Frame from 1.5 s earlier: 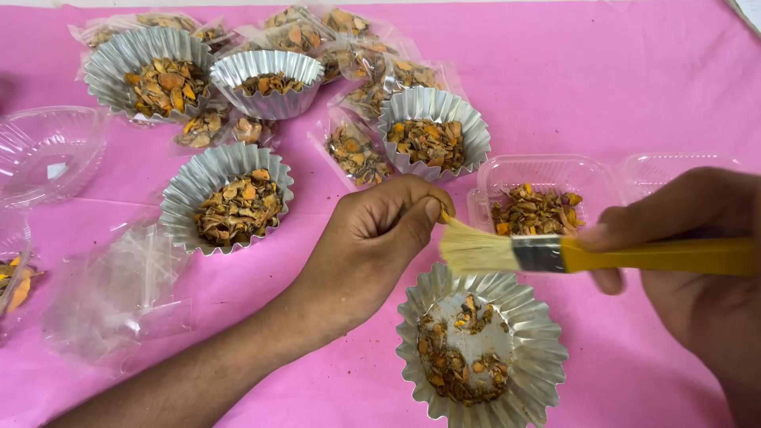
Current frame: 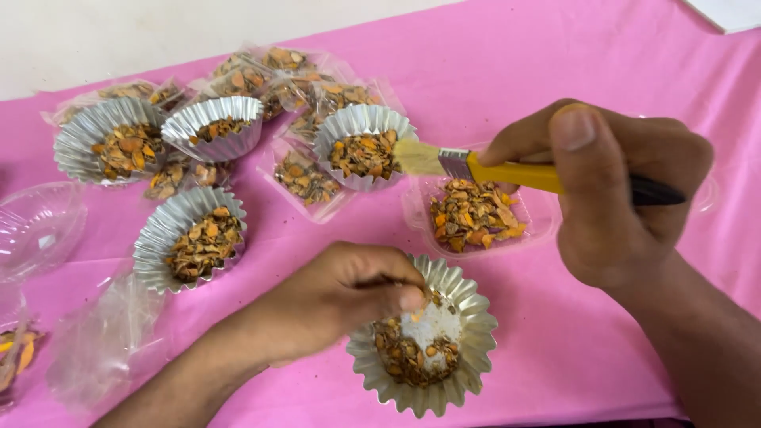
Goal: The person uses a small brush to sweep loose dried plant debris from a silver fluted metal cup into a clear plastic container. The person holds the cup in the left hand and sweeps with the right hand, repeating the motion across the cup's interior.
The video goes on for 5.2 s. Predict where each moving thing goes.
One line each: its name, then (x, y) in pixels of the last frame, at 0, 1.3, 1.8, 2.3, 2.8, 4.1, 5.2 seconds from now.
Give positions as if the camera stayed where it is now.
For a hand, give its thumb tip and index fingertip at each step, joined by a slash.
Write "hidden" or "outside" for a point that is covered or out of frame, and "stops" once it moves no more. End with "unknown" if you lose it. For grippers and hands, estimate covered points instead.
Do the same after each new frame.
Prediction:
yellow-handled paintbrush: (523, 175) (485, 208) (576, 100) (557, 106) (517, 136) (506, 194) (529, 134)
left hand: (423, 296)/(425, 308) (348, 260)/(344, 276) (437, 187)/(424, 213) (364, 335)/(377, 350) (365, 354)/(372, 371) (360, 199)/(373, 202) (426, 184)/(450, 201)
right hand: (573, 108)/(492, 150) (555, 180)/(496, 188) (649, 113)/(583, 122) (645, 69)/(552, 97) (567, 98)/(509, 127) (607, 149)/(524, 196) unknown

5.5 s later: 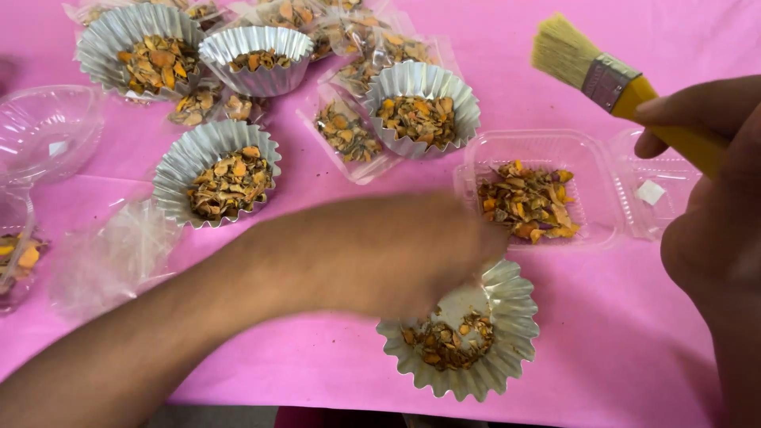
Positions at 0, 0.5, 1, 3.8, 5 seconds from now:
yellow-handled paintbrush: (652, 107) (609, 134) (597, 148) (642, 111) (643, 131)
left hand: (429, 265)/(436, 288) (423, 307)/(428, 315) (398, 314)/(423, 325) (414, 368)/(426, 383) (454, 300)/(441, 317)
right hand: (750, 114)/(658, 116) (706, 118)/(611, 136) (699, 139)/(598, 156) (718, 87)/(659, 95) (716, 89)/(648, 134)

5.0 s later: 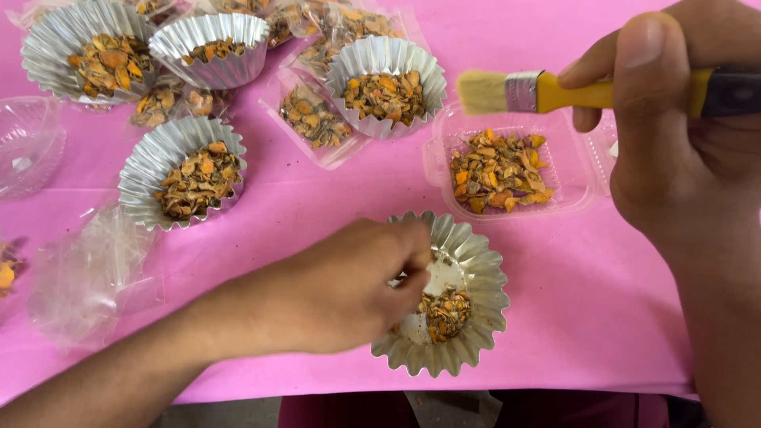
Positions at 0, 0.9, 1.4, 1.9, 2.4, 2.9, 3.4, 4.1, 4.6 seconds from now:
yellow-handled paintbrush: (583, 93) (542, 135) (540, 148) (541, 150) (564, 65) (497, 108) (455, 150) (456, 151) (448, 161)
small dried root chip: hidden hidden hidden hidden hidden hidden hidden (428, 205) (414, 182)
left hand: (420, 280)/(406, 298) (405, 247)/(412, 252) (371, 319)/(393, 301) (374, 316)/(386, 305) (427, 201)/(439, 208) (404, 217)/(410, 235) (413, 274)/(432, 281) (420, 206)/(437, 216) (403, 183)/(438, 186)
right hand: (645, 42)/(590, 95) (616, 70)/(567, 125) (591, 88)/(545, 133) (591, 89)/(539, 139) (639, 91)/(570, 85) (482, 154)/(474, 143) (444, 175)/(433, 183) (431, 205)/(432, 188) (421, 200)/(420, 183)

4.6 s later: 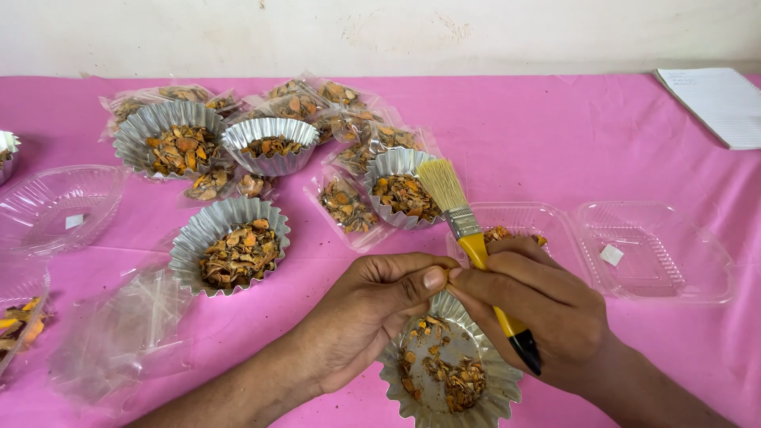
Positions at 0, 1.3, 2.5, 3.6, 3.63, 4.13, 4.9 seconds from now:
yellow-handled paintbrush: (479, 259) (566, 276) (598, 232) (547, 295) (549, 288) (544, 295) (552, 278)
small dried root chip: (448, 273) (433, 263) hidden hidden hidden hidden hidden
left hand: (440, 274)/(465, 277) (428, 263)/(431, 270) (413, 331)/(442, 344) (423, 235)/(422, 254) (422, 234)/(419, 258) (425, 245)/(443, 245) (421, 243)/(426, 247)
right hand: (454, 288)/(456, 276) (615, 264)/(565, 253) (634, 210)/(592, 211) (600, 268)/(543, 273) (594, 270)/(538, 279) (649, 270)/(582, 270) (627, 280)/(565, 274)

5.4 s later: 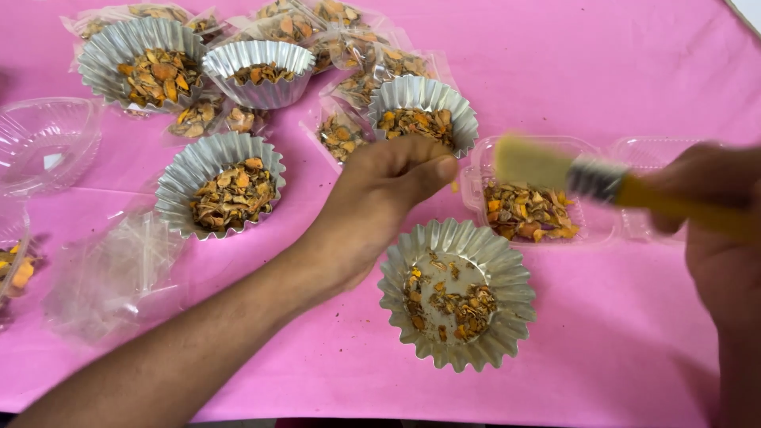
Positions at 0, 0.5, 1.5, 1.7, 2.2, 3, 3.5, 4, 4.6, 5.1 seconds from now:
yellow-handled paintbrush: (642, 194) (683, 140) (630, 185) (643, 210) (586, 214) (526, 192) (542, 179) (606, 195) (694, 153) (638, 167)
small orange dried root chip: hidden hidden (466, 260) (461, 201) (450, 183) (479, 211) (471, 191) (454, 185) (468, 170) hidden
left hand: (459, 159)/(430, 191) (502, 196)/(507, 194) (452, 254)/(459, 264) (450, 206)/(459, 199) (442, 185)/(451, 186) (466, 212)/(495, 205) (454, 197)/(481, 188) (449, 187)/(463, 189) (471, 163)/(457, 194) (516, 195)/(503, 204)
right hand: (724, 170)/(652, 187) (722, 148)/(681, 142) (753, 161)/(654, 175) outside/(678, 196) (692, 216)/(601, 215) (486, 217)/(493, 205) (540, 192)/(520, 178) (672, 221)/(630, 177) outside/(718, 150) (682, 158)/(643, 146)

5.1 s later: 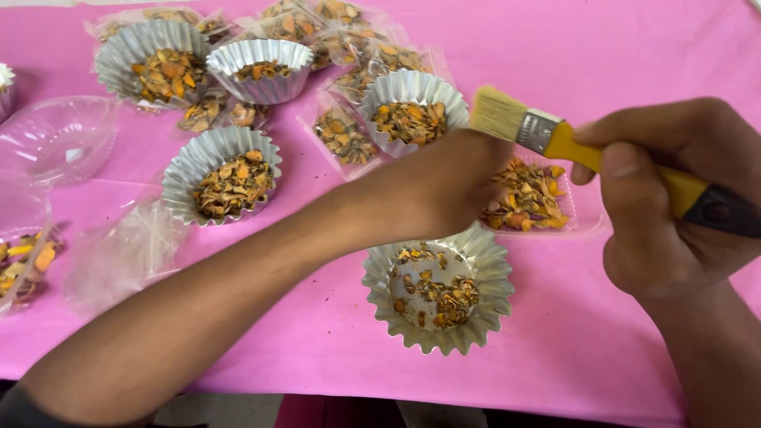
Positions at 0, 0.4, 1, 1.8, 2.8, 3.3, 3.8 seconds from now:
yellow-handled paintbrush: (594, 151) (545, 171) (531, 160) (517, 170) (518, 221) (518, 249) (505, 234)
silver fluted metal cup: (438, 283) (445, 277) (409, 292) (402, 289) stops
small brown dried root chip: hidden hidden hidden hidden (408, 198) (387, 183) (384, 173)
left hand: (492, 183)/(478, 191) (417, 264)/(420, 224) (394, 232)/(411, 237) (370, 318)/(387, 330) (391, 196)/(412, 199) (380, 173)/(372, 196) (378, 173)/(389, 196)
right hand: (633, 142)/(600, 131) (545, 159)/(520, 143) (568, 163)/(534, 141) (564, 177)/(531, 154) unknown

